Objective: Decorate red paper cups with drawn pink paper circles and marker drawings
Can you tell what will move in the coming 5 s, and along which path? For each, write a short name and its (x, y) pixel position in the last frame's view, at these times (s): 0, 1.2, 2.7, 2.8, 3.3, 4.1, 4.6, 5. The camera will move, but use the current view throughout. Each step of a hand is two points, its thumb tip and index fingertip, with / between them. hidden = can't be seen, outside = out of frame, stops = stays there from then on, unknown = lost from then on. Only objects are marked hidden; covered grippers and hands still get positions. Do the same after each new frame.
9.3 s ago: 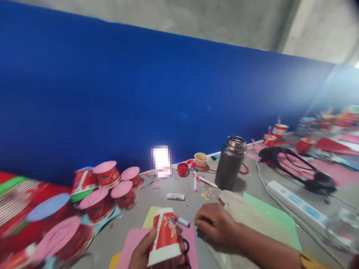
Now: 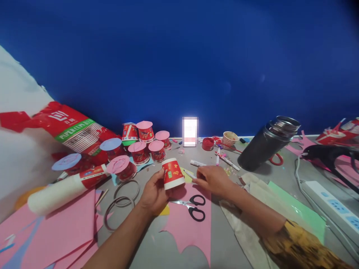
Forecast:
red paper cup: (173, 174) (162, 170) (168, 172) (169, 173) (168, 175) (172, 175) (173, 177) (173, 178)
white marker with red tip: (229, 162) hidden (198, 178) (197, 176) (206, 165) (206, 170) (205, 174) (205, 176)
left hand: (167, 170)/(173, 165) (158, 166)/(165, 162) (163, 167)/(171, 165) (163, 167)/(171, 165) (162, 166)/(172, 164) (168, 169)/(176, 167) stops
right hand: (193, 181)/(200, 180) (213, 150)/(215, 158) (197, 184)/(191, 172) (194, 185)/(192, 172) (204, 163)/(198, 164) (199, 171)/(198, 171) (196, 177)/(195, 175) (197, 178)/(195, 177)

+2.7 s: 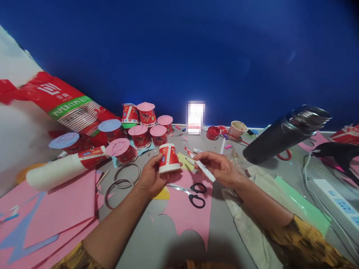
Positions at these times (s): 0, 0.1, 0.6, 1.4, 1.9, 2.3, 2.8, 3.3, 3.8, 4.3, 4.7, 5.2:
red paper cup: (169, 158) (170, 160) (169, 161) (173, 161) (174, 164) (174, 164) (175, 165) stops
white marker with red tip: (203, 167) (201, 166) (213, 155) (212, 160) (210, 165) (211, 167) (204, 175) (203, 176) (203, 177) stops
left hand: (164, 153)/(172, 152) (164, 153)/(173, 152) (163, 152)/(174, 151) (169, 156)/(177, 154) (169, 155)/(179, 155) (169, 157)/(179, 152) (171, 158)/(179, 155) (172, 158)/(179, 154) (172, 158)/(178, 155) (172, 158)/(178, 155) (172, 159)/(177, 155) (174, 161)/(177, 156)
right hand: (200, 173)/(194, 161) (197, 174)/(195, 161) (210, 153)/(203, 152) (203, 160)/(201, 160) (200, 166)/(198, 164) (201, 167)/(199, 166) (195, 175)/(191, 176) (195, 176)/(191, 177) (195, 176)/(191, 178) (196, 176)/(193, 178) (197, 178)/(193, 180) (197, 178)/(194, 181)

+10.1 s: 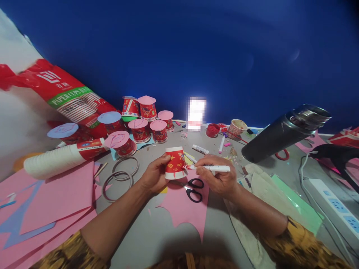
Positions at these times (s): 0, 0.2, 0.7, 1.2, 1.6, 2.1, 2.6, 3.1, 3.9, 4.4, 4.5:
red paper cup: (175, 163) (175, 163) (176, 163) (176, 162) (176, 162) (174, 160) (169, 156) (173, 159) (173, 160) stops
white marker with red tip: (209, 168) (207, 170) (208, 170) (206, 170) (205, 174) (213, 155) (208, 156) (207, 158) (207, 162) stops
left hand: (172, 157)/(179, 152) (173, 157)/(180, 152) (174, 157)/(180, 151) (176, 157)/(180, 151) (177, 158)/(180, 151) (171, 153)/(175, 150) (164, 149)/(175, 146) (168, 152)/(177, 149) stops
right hand: (198, 166)/(195, 171) (198, 168)/(195, 172) (197, 168)/(194, 172) (196, 170)/(193, 174) (195, 172)/(193, 180) (205, 153)/(202, 156) (204, 152)/(202, 156) (198, 159)/(198, 160) (197, 162)/(197, 165) stops

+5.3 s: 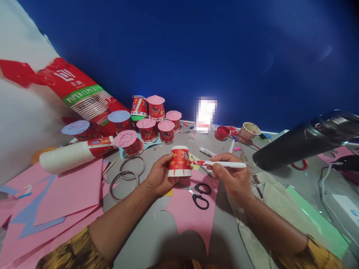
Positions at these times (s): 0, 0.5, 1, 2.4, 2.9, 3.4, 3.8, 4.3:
white marker with red tip: (220, 164) (220, 162) (217, 169) (217, 169) (216, 172) (220, 169) stops
right hand: (211, 163)/(210, 162) (210, 164)/(209, 162) (208, 169)/(206, 169) (208, 169)/(205, 170) (206, 172)/(204, 173) (211, 167)/(208, 170) (210, 167)/(208, 169) (211, 169)/(209, 172)

